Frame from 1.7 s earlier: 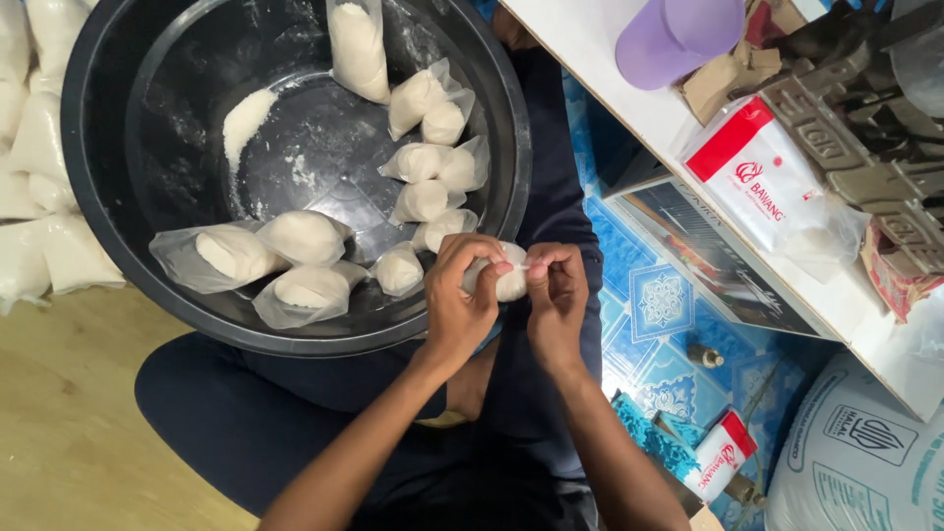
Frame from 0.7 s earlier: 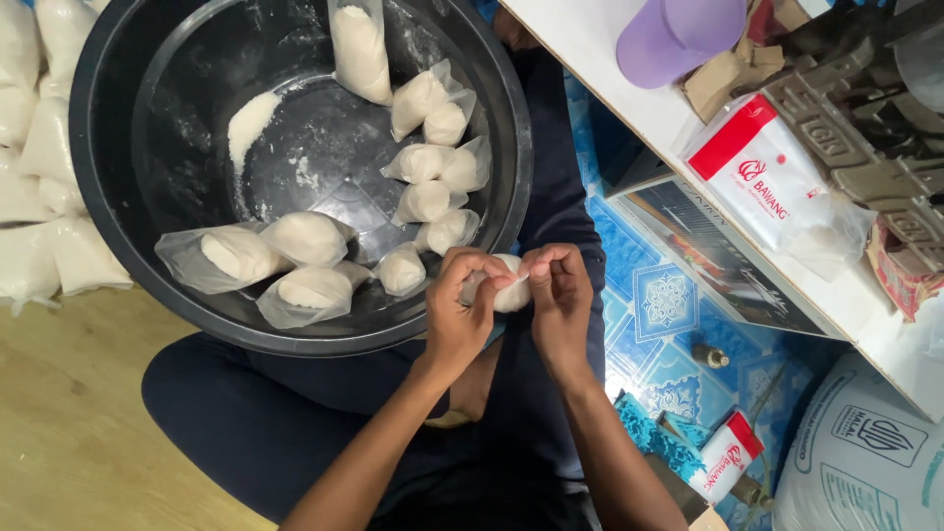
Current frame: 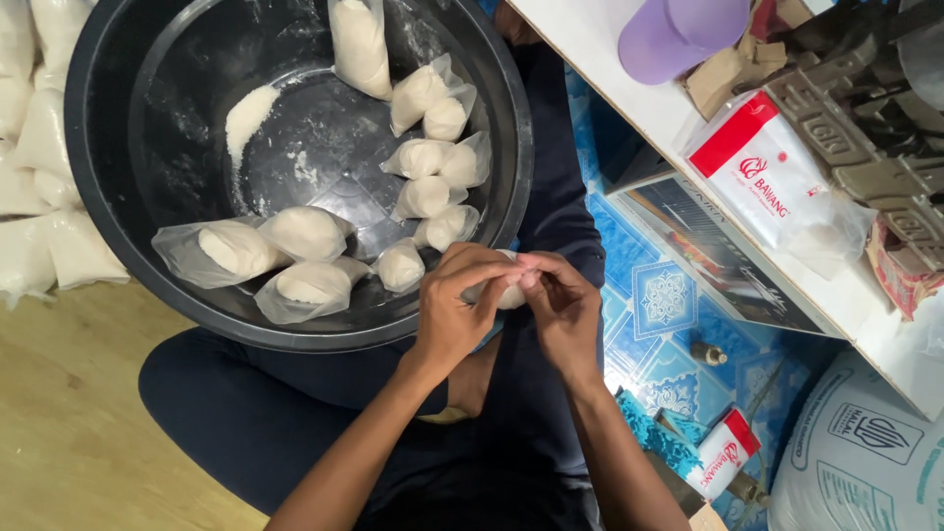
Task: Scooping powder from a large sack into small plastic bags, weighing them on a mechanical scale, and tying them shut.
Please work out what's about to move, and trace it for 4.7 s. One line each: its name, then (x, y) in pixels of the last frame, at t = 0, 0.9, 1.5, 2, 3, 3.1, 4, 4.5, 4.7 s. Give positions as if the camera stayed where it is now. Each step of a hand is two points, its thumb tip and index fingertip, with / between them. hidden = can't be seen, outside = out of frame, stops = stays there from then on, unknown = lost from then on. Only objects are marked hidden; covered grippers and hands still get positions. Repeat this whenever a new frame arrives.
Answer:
small plastic bag of white powder: (507, 282) (511, 288) (513, 288) (498, 296) (527, 280) (524, 277) (508, 266) (507, 259) (509, 256)
left hand: (515, 268)/(526, 269) (512, 272)/(513, 222) (503, 275)/(503, 247) (494, 336)/(498, 311) (532, 268)/(529, 273) (527, 266)/(521, 271) (507, 245)/(489, 256) (511, 251)/(496, 261) (512, 248)/(501, 253)
right hand: (521, 266)/(518, 256) (527, 266)/(523, 271) (523, 286)/(526, 285) (519, 311)/(522, 313) (558, 278)/(573, 274) (553, 267)/(568, 243) (523, 259)/(526, 268) (524, 250)/(528, 256) (528, 240)/(528, 242)

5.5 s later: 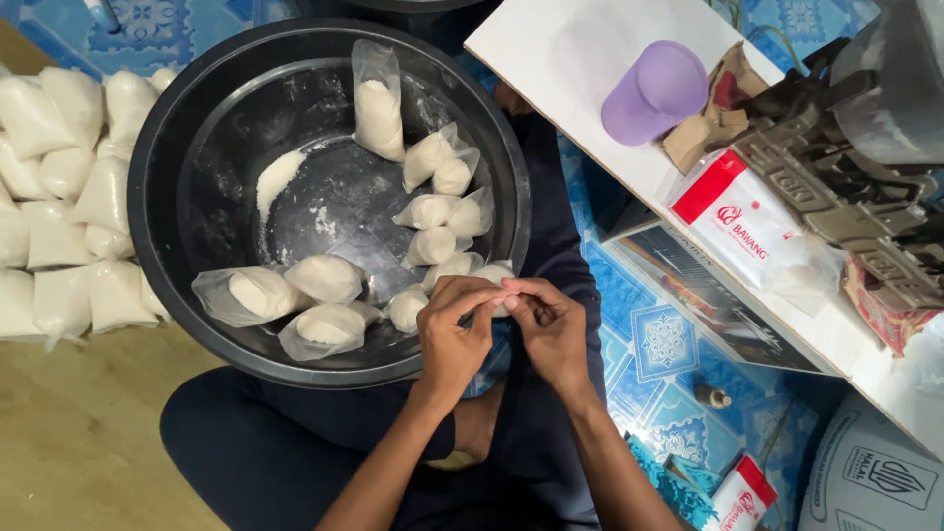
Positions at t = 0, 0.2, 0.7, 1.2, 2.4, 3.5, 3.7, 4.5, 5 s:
small plastic bag of white powder: (496, 288) (493, 286) (510, 303) (510, 286) (506, 284) (514, 294) (512, 295) (509, 285) (505, 291)
left hand: (494, 292)/(508, 291) (493, 292)/(511, 297) (512, 294)/(490, 269) (519, 285)/(505, 254) (510, 293)/(512, 245) (517, 286)/(509, 288) (514, 284)/(506, 286) (518, 281)/(515, 275) (515, 276)/(504, 278)
right hand: (503, 293)/(503, 282) (506, 298)/(505, 290) (521, 296)/(519, 287) (529, 276)/(523, 284) (519, 290)/(532, 294) (537, 281)/(536, 292) (533, 283)/(533, 296) (537, 281)/(534, 285) (516, 288)/(522, 294)

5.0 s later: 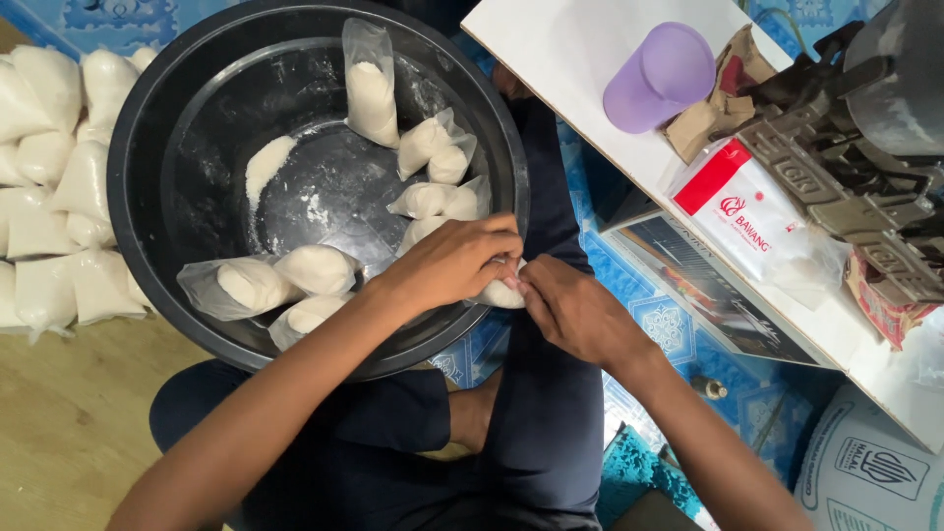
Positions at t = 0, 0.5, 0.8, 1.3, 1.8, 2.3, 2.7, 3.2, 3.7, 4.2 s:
small plastic bag of white powder: (504, 288) (507, 284) (506, 282) (506, 278) (514, 291) (468, 235) (451, 210) (373, 239) (100, 250) outside
left hand: (515, 272)/(504, 274) (514, 272)/(501, 278) (510, 271)/(503, 279) (526, 320)/(513, 239) (556, 344)/(506, 247) (409, 389)/(345, 298) (337, 394)/(275, 338) (97, 458)/(70, 457) (165, 499)/(119, 521) (169, 496)/(117, 520)
right hand: (515, 284)/(522, 290) (526, 276)/(530, 292) (528, 271)/(529, 284) (537, 266)/(533, 281) (563, 269)/(514, 241) (446, 308)/(420, 179) (502, 166)/(433, 170) (350, 275)/(352, 178) (136, 208)/(90, 215) outside

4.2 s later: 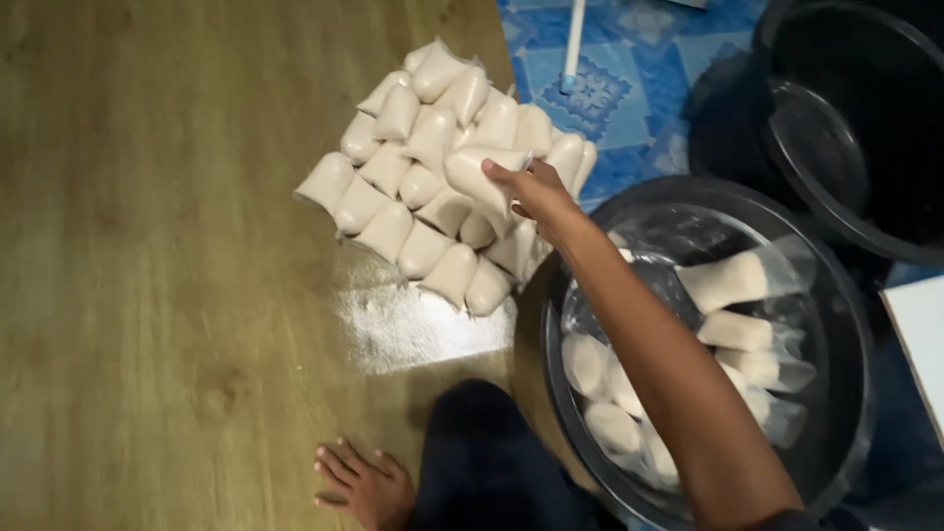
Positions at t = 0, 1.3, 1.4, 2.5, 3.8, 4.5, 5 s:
small plastic bag of white powder: (660, 448) (660, 448) (660, 448) (674, 453) outside outside outside
right hand: (487, 163)/(501, 166) (688, 304)/(686, 272) (716, 325)/(712, 297) (695, 455)/(695, 464) outside outside outside

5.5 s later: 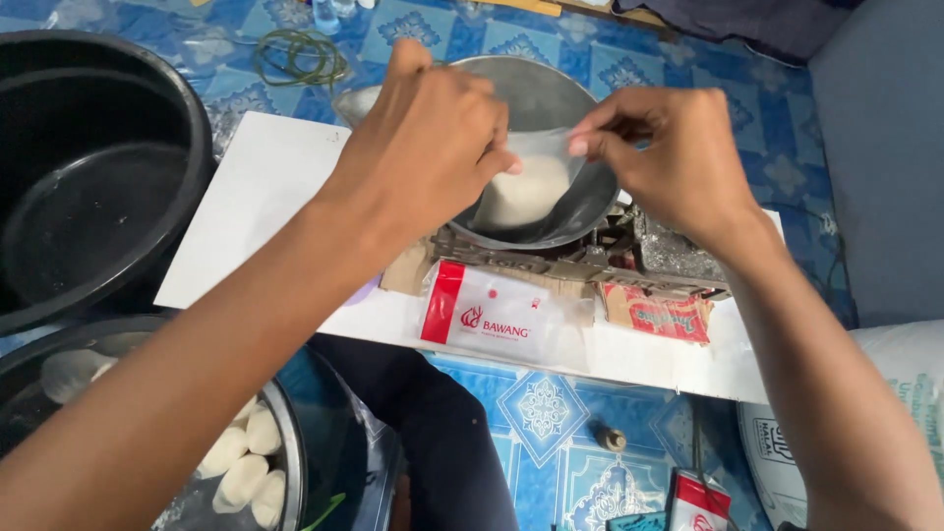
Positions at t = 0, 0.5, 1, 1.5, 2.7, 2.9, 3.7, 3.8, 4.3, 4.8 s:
small plastic bag of white powder: (525, 186) (544, 205) (538, 209) stops
left hand: (517, 166)/(477, 165) (545, 218)/(523, 191) (488, 189)/(450, 193) (449, 245)/(437, 238) (479, 295)/(471, 240) (478, 294)/(469, 241) (481, 296)/(467, 247) (481, 298)/(467, 248) (479, 302)/(463, 252) (483, 294)/(469, 244)
right hand: (578, 138)/(576, 137) (575, 204)/(576, 178) (728, 206)/(717, 192) (736, 260)/(720, 260) (549, 387)/(543, 397) (549, 385)/(543, 395) (553, 379)/(547, 390) stops

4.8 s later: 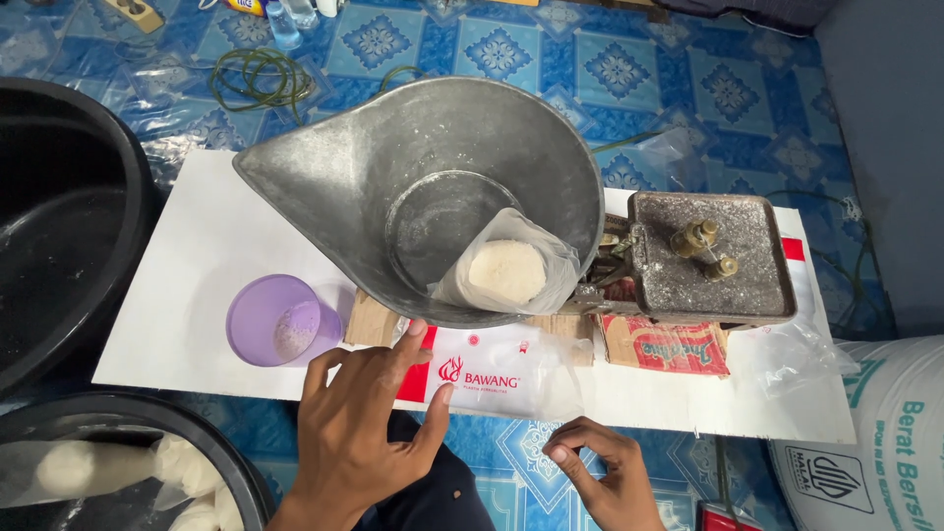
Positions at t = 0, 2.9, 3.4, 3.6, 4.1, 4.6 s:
left hand: (446, 380)/(419, 326) (409, 385)/(399, 332) unknown

